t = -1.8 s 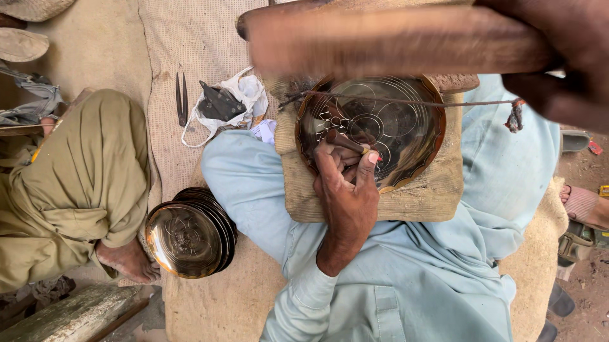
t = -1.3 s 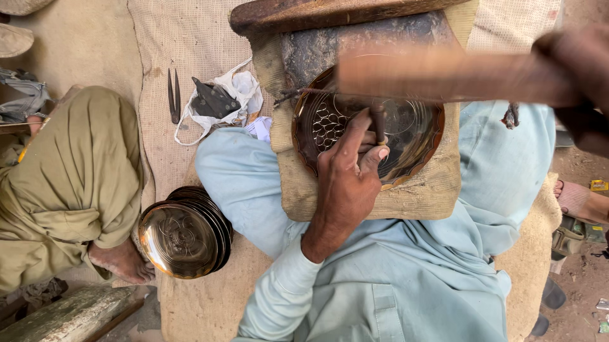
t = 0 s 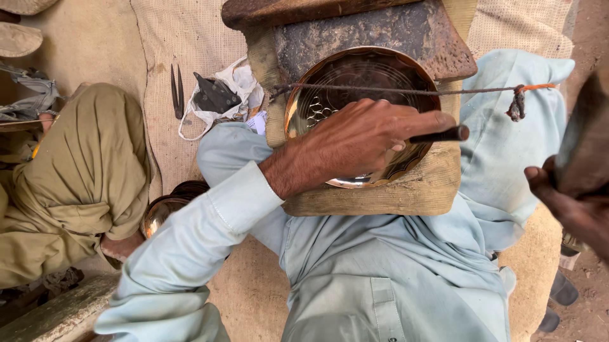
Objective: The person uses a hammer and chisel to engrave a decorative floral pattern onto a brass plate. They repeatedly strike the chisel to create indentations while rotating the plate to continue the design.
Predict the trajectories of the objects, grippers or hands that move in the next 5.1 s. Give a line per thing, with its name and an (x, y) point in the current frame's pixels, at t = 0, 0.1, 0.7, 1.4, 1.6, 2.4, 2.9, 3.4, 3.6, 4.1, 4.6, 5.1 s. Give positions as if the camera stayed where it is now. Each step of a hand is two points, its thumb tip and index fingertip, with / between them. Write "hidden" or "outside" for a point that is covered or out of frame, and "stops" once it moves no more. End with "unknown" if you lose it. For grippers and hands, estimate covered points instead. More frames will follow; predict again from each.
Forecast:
small metal chisel: (433, 136) (425, 129) (358, 127) (367, 119) (388, 113) (439, 149) (405, 116) (357, 142) (355, 136) (393, 117) (424, 125) (426, 138)
reddish squared wooden mallet stick: (585, 138) (521, 126) (458, 72) (456, 55) (488, 66) (532, 172) (529, 60) (429, 92) (419, 87) (485, 70) (518, 139) (527, 173)
left hand: (397, 140)/(451, 118) (392, 138)/(438, 106) (372, 141)/(355, 120) (378, 136)/(362, 107) (386, 135)/(385, 91) (393, 138)/(457, 135) (383, 134)/(410, 94) (368, 143)/(354, 131) (366, 142)/(347, 124) (380, 139)/(394, 92) (381, 137)/(430, 104) (390, 138)/(451, 120)
right hand: (537, 162)/(546, 162) (545, 140)/(555, 140) (549, 99)/(562, 95) (548, 117)/(565, 112) (546, 121)/(563, 114) (528, 189)/(543, 194) (523, 130)/(541, 115) (502, 75)/(511, 52) (497, 60)/(503, 36) (546, 100)/(552, 84) (535, 180)/(566, 157) (499, 210)/(544, 195)

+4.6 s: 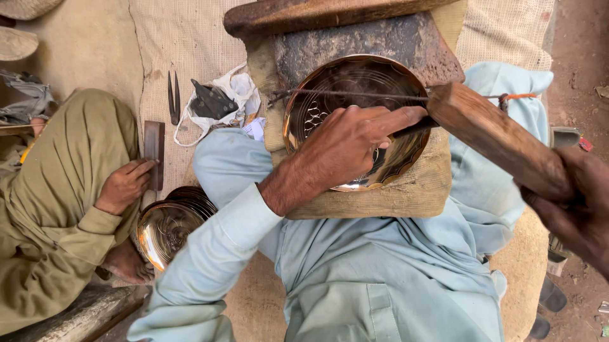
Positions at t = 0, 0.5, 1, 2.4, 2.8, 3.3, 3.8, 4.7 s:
small metal chisel: (417, 126) (419, 139) (427, 139) (343, 131) (350, 121) (377, 115) (415, 142) (351, 123)
reddish squared wooden mallet stick: (504, 143) (513, 175) (531, 168) (409, 84) (439, 60) (488, 87) (519, 173) (506, 33)
left hand: (376, 138)/(423, 106) (384, 139)/(443, 122) (380, 134)/(443, 126) (359, 138)/(338, 119) (362, 135)/(344, 104) (369, 135)/(376, 92) (376, 146)/(433, 124) (358, 138)/(347, 103)
right hand: (520, 182)/(549, 159) (487, 211)/(528, 196) (494, 197)/(526, 182) (503, 77)/(506, 44) (524, 101)/(536, 72) (532, 146)/(549, 124) (484, 212)/(526, 184) (524, 101)/(522, 41)

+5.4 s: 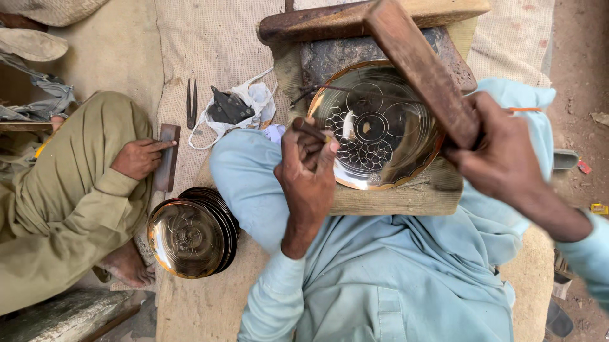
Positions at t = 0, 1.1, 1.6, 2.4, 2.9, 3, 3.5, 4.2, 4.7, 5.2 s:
small metal chisel: (313, 131) (292, 145) (298, 120) (416, 157) (392, 132) (378, 132) (342, 145) (358, 137) (356, 137) (359, 148)
reddish squared wooden mallet stick: (425, 76) (464, 56) (461, 79) (514, 179) (494, 127) (476, 117) (386, 87) (418, 87) (406, 63) (412, 112)
left hand: (334, 142)/(310, 119) (315, 157)/(296, 128) (312, 142)/(298, 110) (394, 169)/(437, 144) (375, 152)/(402, 109) (370, 152)/(378, 110) (362, 153)/(331, 130) (373, 155)/(352, 126) (372, 155)/(350, 128) (374, 153)/(346, 132)
right hand: (447, 149)/(461, 116) (445, 129)/(474, 106) (443, 152)/(466, 128) (493, 217)/(526, 198) (516, 178)/(527, 145) (520, 160)/(513, 121) (483, 89)/(437, 50) (515, 95)/(473, 60) (515, 102)/(483, 65) (506, 111)/(463, 75)

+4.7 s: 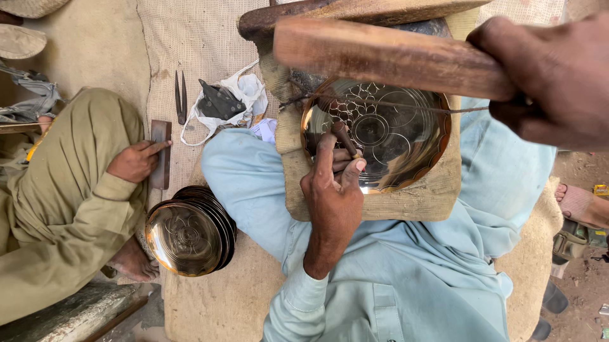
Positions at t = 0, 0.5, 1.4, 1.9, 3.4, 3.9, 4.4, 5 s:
small metal chisel: (347, 142) (350, 154) (406, 145) (416, 152) (419, 160) (379, 136) (347, 155) (349, 147)
reddish squared wooden mallet stick: (400, 59) (405, 114) (533, 119) (569, 148) (535, 168) (476, 108) (412, 114) (421, 100)
left hand: (364, 161)/(341, 132) (366, 159)/(336, 137) (387, 163)/(416, 123) (393, 164)/(436, 130) (386, 158)/(438, 139) (369, 153)/(378, 114) (359, 160)/(332, 143) (365, 159)/(341, 135)
right hand: (517, 102)/(482, 62) (507, 113)/(461, 75) (515, 188)/(535, 151) (508, 200)/(543, 185) (505, 204)/(524, 189) (528, 140)/(531, 92) (511, 113)/(457, 61) (517, 107)/(473, 61)

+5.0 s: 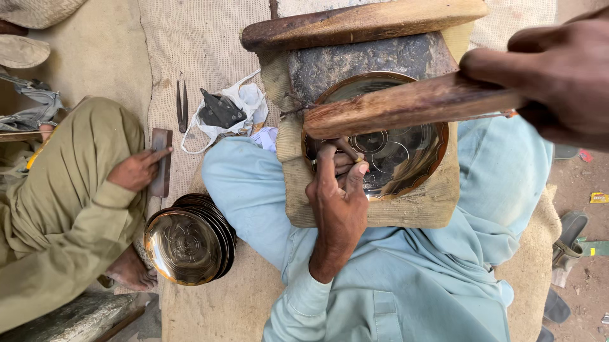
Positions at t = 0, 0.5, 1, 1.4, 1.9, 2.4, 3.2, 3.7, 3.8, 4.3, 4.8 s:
small metal chisel: (348, 150) (385, 135) (306, 113) (292, 131) (299, 161) (312, 149) (319, 151) (335, 142) (342, 135) (392, 153) (343, 138)
reddish squared wooden mallet stick: (419, 105) (493, 105) (508, 202) (486, 247) (430, 230) stops
dark tapered wooden mallet stick: (364, 23) (364, 23) (364, 23) (364, 23) (357, 20) (381, 31) (388, 102) (400, 102) (403, 82) (466, 187) (461, 111)
left hand: (364, 162)/(341, 138) (376, 158)/(382, 116) (330, 136)/(310, 94) (316, 154)/(289, 110) (323, 170)/(296, 149) (331, 158)/(300, 135) (342, 156)/(311, 139) (346, 154)/(328, 129) (351, 153)/(339, 122) (360, 165)/(404, 135) (353, 157)/(342, 121)
right hand: (512, 112)/(470, 67) (530, 171)/(524, 123) (504, 252)/(519, 223) (478, 267)/(490, 227) (389, 41)/(399, 7) (431, 89)/(422, 30) (461, 106)/(414, 66) (473, 112)/(443, 79) (487, 128)/(457, 87) (464, 231)/(489, 201) (497, 150)/(492, 97)

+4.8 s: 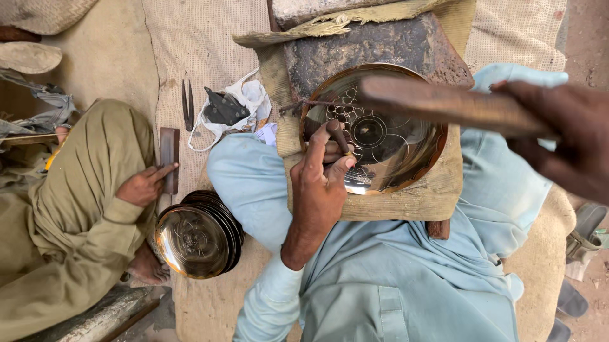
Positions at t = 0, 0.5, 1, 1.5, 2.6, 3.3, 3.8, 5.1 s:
small metal chisel: (341, 140) (325, 151) (319, 158) (348, 138) (341, 146) (379, 138) (411, 158) (343, 121)
dark tapered wooden mallet stick: (462, 107) (348, 92) (348, 118) (431, 101) (455, 127) (461, 123) (515, 207) (519, 158)
left hand: (352, 158)/(339, 123) (349, 159)/(323, 145) (344, 160)/(314, 150) (358, 152)/(341, 120) (361, 155)/(337, 135) (376, 153)/(379, 121) (384, 181)/(428, 140) (359, 139)/(347, 105)
right hand: (502, 146)/(495, 91) (441, 105)/(396, 64) (434, 113)/(404, 81) (514, 121)/(473, 65) (504, 163)/(493, 107) (519, 157)/(505, 103) (468, 246)/(510, 218) (504, 204)/(543, 165)

